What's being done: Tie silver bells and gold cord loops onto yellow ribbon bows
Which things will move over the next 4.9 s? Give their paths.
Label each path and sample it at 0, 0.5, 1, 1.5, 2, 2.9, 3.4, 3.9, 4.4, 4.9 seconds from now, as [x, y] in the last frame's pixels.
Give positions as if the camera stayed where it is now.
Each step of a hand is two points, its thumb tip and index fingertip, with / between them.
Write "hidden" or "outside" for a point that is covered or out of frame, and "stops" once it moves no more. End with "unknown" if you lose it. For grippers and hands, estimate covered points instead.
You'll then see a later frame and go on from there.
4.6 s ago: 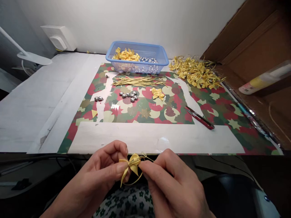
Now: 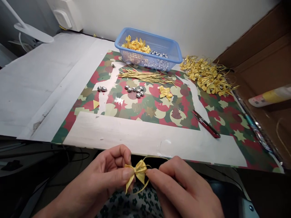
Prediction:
yellow ribbon bow with silver bell and gold cord loop: [137, 173] [137, 172] [138, 172] [139, 174] [140, 175] [146, 171] [145, 171] [145, 168] stops
left hand: [137, 169]/[128, 168] [137, 169]/[128, 168] [140, 170]/[131, 169] [139, 171]/[130, 172] [142, 173]/[141, 177] [139, 174]/[144, 174] [136, 170]/[142, 177] [135, 170]/[138, 178] [140, 164]/[145, 177] [139, 165]/[145, 174]
right hand: [163, 177]/[146, 178] [164, 175]/[146, 177] [162, 177]/[147, 178] [164, 180]/[147, 179] [161, 174]/[148, 184] [164, 174]/[151, 182] [163, 174]/[152, 180] [164, 172]/[154, 179] [166, 172]/[155, 180] [169, 171]/[154, 176]

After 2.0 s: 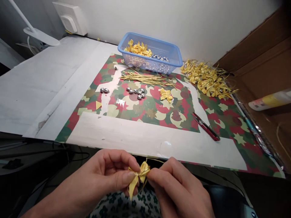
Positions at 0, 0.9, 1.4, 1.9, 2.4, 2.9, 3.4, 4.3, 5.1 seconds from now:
yellow ribbon bow with silver bell and gold cord loop: [140, 174] [145, 170] [145, 171] [145, 168] [145, 168] [145, 168] [144, 167] [145, 164] [145, 165]
left hand: [141, 172]/[141, 176] [139, 173]/[143, 174] [136, 169]/[142, 177] [135, 170]/[138, 178] [140, 163]/[144, 176] [139, 165]/[145, 173] [138, 162]/[139, 179] [142, 162]/[147, 173] [144, 163]/[148, 174]
right hand: [160, 175]/[148, 183] [163, 175]/[150, 181] [163, 175]/[151, 179] [163, 173]/[153, 179] [166, 172]/[155, 180] [168, 171]/[154, 176] [162, 165]/[152, 175] [160, 164]/[144, 162] [160, 162]/[143, 160]

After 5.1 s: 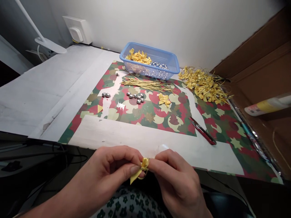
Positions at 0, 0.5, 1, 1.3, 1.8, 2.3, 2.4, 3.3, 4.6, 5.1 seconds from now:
yellow ribbon bow with silver bell and gold cord loop: [143, 166] [143, 166] [143, 160] [140, 153] [140, 148] [136, 150] [135, 150] [137, 142] [141, 139] [143, 138]
left hand: [141, 164]/[144, 175] [142, 164]/[145, 174] [142, 157]/[144, 163] [139, 152]/[140, 156] [133, 149]/[139, 153] [128, 151]/[134, 157] [128, 150]/[133, 157] [136, 140]/[138, 140] [142, 142]/[138, 140] [141, 137]/[140, 140]
right hand: [157, 164]/[141, 161] [155, 166]/[142, 165] [167, 158]/[161, 145] [162, 154]/[151, 150] [168, 168]/[157, 171] [149, 146]/[143, 152] [150, 144]/[146, 154] [178, 176]/[164, 171] unknown

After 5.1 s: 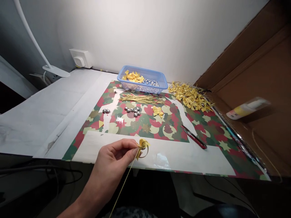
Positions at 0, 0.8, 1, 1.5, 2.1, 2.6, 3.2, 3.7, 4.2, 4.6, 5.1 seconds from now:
yellow ribbon bow with silver bell and gold cord loop: [141, 148] [145, 154] [147, 157] [146, 156] [145, 160] [144, 162] [142, 162] [146, 160] [145, 161] [143, 159] [143, 159]
left hand: [140, 147]/[139, 150] [143, 155]/[145, 158] [144, 159]/[147, 163] [141, 157]/[145, 162] [141, 158]/[145, 164] [136, 157]/[142, 166] [135, 157]/[141, 162] [136, 165]/[147, 166] [140, 159]/[142, 163] [142, 160]/[144, 157] [136, 159]/[144, 160]

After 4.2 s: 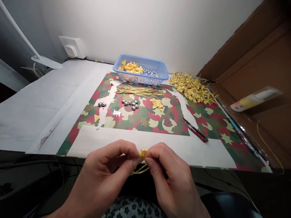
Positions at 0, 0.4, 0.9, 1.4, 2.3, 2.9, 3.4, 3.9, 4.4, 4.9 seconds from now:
yellow ribbon bow with silver bell and gold cord loop: [142, 156] [140, 153] [140, 154] [138, 151] [139, 147] [141, 147] [139, 147] [140, 143] [141, 140] [137, 143]
left hand: [136, 154]/[139, 158] [139, 155]/[142, 152] [132, 154]/[141, 156] [132, 143]/[136, 154] [130, 143]/[136, 149] [133, 145]/[139, 150] [136, 143]/[141, 141] unknown
right hand: [152, 157]/[146, 168] [158, 145]/[153, 147] [144, 151]/[142, 159] [202, 138]/[198, 132] [141, 144]/[137, 150] [142, 144]/[142, 147] [142, 144]/[138, 146] unknown

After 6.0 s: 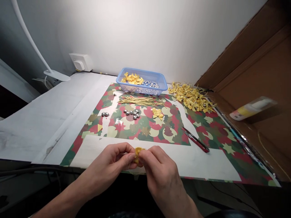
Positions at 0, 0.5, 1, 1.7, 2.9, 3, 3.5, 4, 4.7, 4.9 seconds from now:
yellow ribbon bow with silver bell and gold cord loop: [138, 154] [139, 155] [140, 155] [140, 151] [152, 158] [152, 158] [150, 158] [151, 158] [149, 146] [150, 144]
red and black thread snips: [196, 140] [196, 140] [196, 140] [196, 140] [195, 139] [200, 138] [166, 166] [162, 160] [180, 148] [185, 144]
left hand: [139, 151]/[137, 161] [138, 152]/[140, 162] [140, 150]/[137, 160] [141, 151]/[120, 158] [156, 159]/[155, 149] [158, 160]/[155, 150] [154, 159]/[152, 152] [153, 159]/[152, 152] [146, 147]/[151, 143] [145, 144]/[150, 140]
right hand: [147, 156]/[139, 164] [145, 154]/[132, 152] [163, 131]/[164, 136] [161, 137]/[159, 143] [195, 137]/[196, 139] [198, 139]/[196, 140] [169, 169]/[161, 168] [162, 161]/[158, 165] [164, 147]/[157, 132] [157, 145]/[153, 149]

